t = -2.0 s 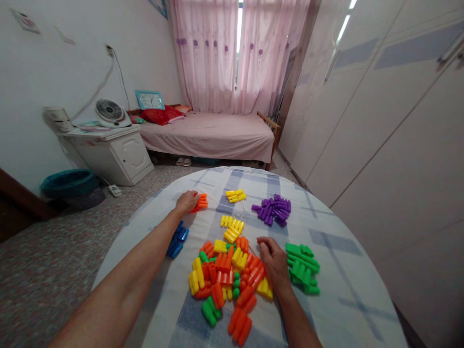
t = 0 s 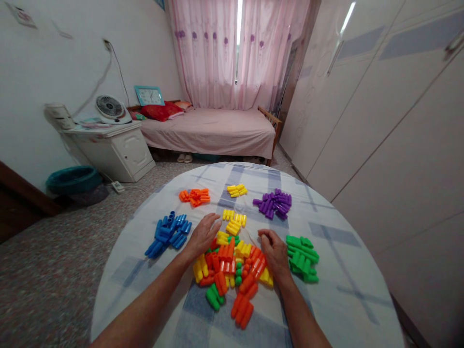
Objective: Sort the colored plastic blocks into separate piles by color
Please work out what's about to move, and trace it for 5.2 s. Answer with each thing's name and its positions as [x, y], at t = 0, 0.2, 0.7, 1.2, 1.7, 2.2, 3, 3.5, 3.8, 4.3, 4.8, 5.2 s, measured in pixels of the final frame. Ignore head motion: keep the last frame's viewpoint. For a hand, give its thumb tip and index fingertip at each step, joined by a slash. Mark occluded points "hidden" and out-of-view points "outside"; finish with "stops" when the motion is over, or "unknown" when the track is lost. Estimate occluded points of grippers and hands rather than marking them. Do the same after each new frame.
yellow plastic block: [240, 219] [240, 219] [240, 219] [242, 211] [240, 185] [234, 186] hidden hidden hidden hidden hidden hidden
yellow plastic block: [229, 216] [229, 216] [229, 216] [229, 216] [229, 216] [227, 214] [233, 192] [233, 192] [233, 192] hidden hidden hidden
yellow plastic block: [233, 228] [233, 228] [233, 228] [233, 228] [233, 228] [233, 228] [233, 228] [234, 219] [247, 182] [239, 186] hidden hidden
yellow plastic block: hidden hidden hidden hidden hidden hidden hidden [228, 226] [228, 226] [228, 226] [227, 224] [244, 184]
left hand: [220, 222]/[222, 217] [216, 220]/[220, 217] [209, 214]/[215, 217] stops
right hand: [264, 236]/[258, 234] [264, 237]/[258, 234] [251, 232]/[247, 222] [245, 216]/[242, 207] [241, 184]/[242, 181] [224, 219]/[224, 207] [234, 199]/[234, 193] [233, 224]/[229, 212] [247, 184]/[250, 176] [234, 205]/[234, 201] [229, 230]/[226, 226] [248, 185]/[248, 181]

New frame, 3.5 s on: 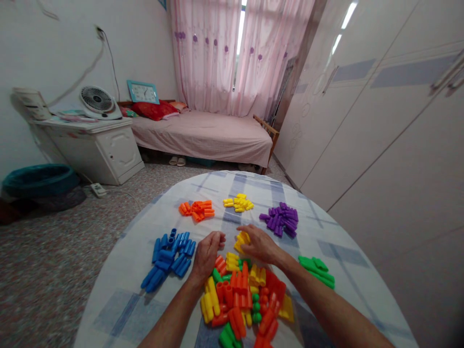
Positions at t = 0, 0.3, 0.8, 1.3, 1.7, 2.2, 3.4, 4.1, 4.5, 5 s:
yellow plastic block: [244, 238] [255, 195] [248, 199] hidden hidden hidden hidden hidden hidden hidden
yellow plastic block: [240, 247] [240, 247] [240, 247] [238, 245] [252, 197] [250, 200] hidden hidden hidden hidden
yellow plastic block: [233, 262] [233, 262] [233, 262] [233, 262] [233, 262] [233, 262] [241, 197] [247, 202] hidden hidden
left hand: [219, 233]/[226, 238] [219, 233]/[226, 238] [219, 233]/[226, 238] [219, 233]/[225, 239] [218, 232]/[226, 239] [219, 232]/[226, 238] [220, 232]/[227, 239] [222, 234]/[226, 239] [228, 256]/[228, 254] [227, 277]/[230, 270]
right hand: [243, 243]/[237, 228] [254, 197]/[257, 188] [243, 220]/[241, 215] [239, 250]/[234, 245] [255, 198]/[254, 193] [250, 204]/[247, 197] [245, 200]/[243, 195] [276, 267]/[268, 257] [279, 270]/[267, 259] [277, 276]/[265, 259]

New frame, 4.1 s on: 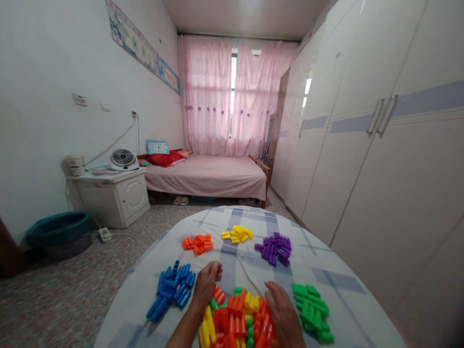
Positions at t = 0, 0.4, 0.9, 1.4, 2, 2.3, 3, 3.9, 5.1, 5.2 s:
orange plastic block: [219, 295] [219, 295] [219, 300] [218, 305] [218, 307] [220, 303] [203, 246] [207, 253] hidden hidden
orange plastic block: [236, 304] [236, 304] [236, 304] [236, 304] [236, 304] [236, 304] [236, 304] [241, 314] [199, 249] [198, 251]
left hand: [218, 262]/[223, 269] [223, 282]/[225, 283] [222, 302]/[226, 297] [217, 316]/[225, 296] [216, 299]/[215, 286] [222, 307]/[221, 293] [207, 252]/[204, 242] outside/[250, 302] [201, 254]/[200, 246] [215, 271]/[215, 261]
right hand: [270, 295]/[263, 286] [272, 297]/[261, 287] [273, 307]/[261, 290] [272, 296]/[262, 292] stops

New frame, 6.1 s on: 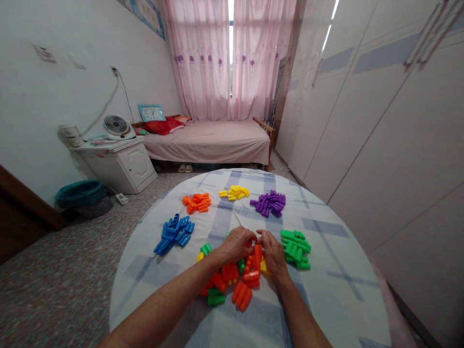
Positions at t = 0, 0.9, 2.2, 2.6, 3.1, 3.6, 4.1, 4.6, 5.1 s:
orange plastic block: [256, 249] [248, 237] [255, 248] [244, 230] [192, 196] [197, 199] hidden hidden hidden
orange plastic block: hidden hidden hidden [250, 253] [250, 253] [255, 251] [251, 254] [209, 212] [193, 209]
left hand: [251, 248]/[256, 245] [252, 229]/[252, 225] [255, 254]/[253, 249] [242, 233]/[244, 229] [193, 195]/[194, 192] [250, 250]/[256, 243] [254, 255]/[259, 247] [211, 213]/[215, 210] [216, 216]/[221, 214]

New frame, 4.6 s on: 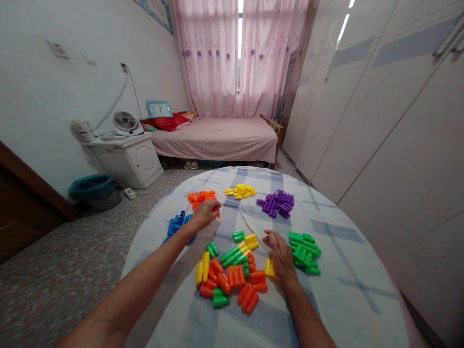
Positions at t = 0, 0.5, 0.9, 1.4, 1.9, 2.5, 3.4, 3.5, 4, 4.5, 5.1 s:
orange plastic block: [215, 211] [199, 206] [199, 206] hidden hidden hidden hidden hidden hidden hidden hidden
orange plastic block: [252, 262] [252, 262] [252, 262] [231, 217] [218, 202] [217, 203] [217, 203] hidden hidden hidden hidden
long yellow plastic block: [203, 269] [203, 269] [203, 269] [203, 269] [203, 269] [203, 267] [204, 266] [203, 266] [225, 256] [223, 252] [221, 251]
left hand: [217, 211]/[221, 208] [222, 215]/[227, 212] [253, 270]/[255, 259] [228, 223]/[232, 212] [216, 200]/[220, 198] [254, 280]/[255, 257] [203, 267]/[204, 254] [201, 275]/[198, 258] [223, 269]/[226, 253] [214, 257]/[218, 250] [245, 311]/[245, 274]
right hand: [272, 235]/[264, 233] [272, 235]/[264, 233] [272, 236]/[264, 233] [271, 235]/[263, 233] [270, 236]/[263, 234] [270, 237]/[263, 234] [269, 237]/[263, 234] [269, 237]/[263, 234] [270, 238]/[263, 233] [269, 239]/[263, 234] [271, 259]/[266, 253]

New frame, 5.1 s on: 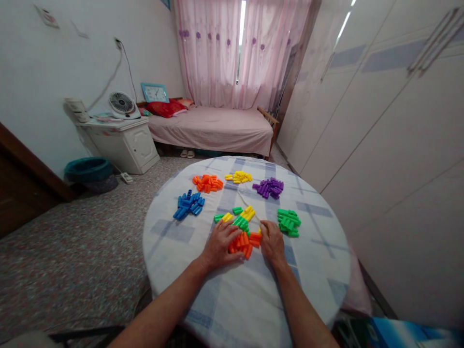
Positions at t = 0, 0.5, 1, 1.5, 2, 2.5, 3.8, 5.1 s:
orange plastic block: [240, 240] [233, 236] [209, 178] [215, 180] [215, 179] hidden hidden hidden
orange plastic block: hidden hidden [230, 235] [230, 235] [229, 237] [230, 236] [216, 183] [211, 186]
orange plastic block: hidden hidden [219, 242] [219, 242] [219, 242] [219, 242] [219, 242] [190, 177]
left hand: [244, 256]/[245, 233] [234, 242]/[237, 227] [210, 180]/[209, 175] [216, 183]/[217, 178] [234, 250]/[238, 231] [236, 245]/[238, 232] [215, 178]/[215, 181] [194, 178]/[191, 177]

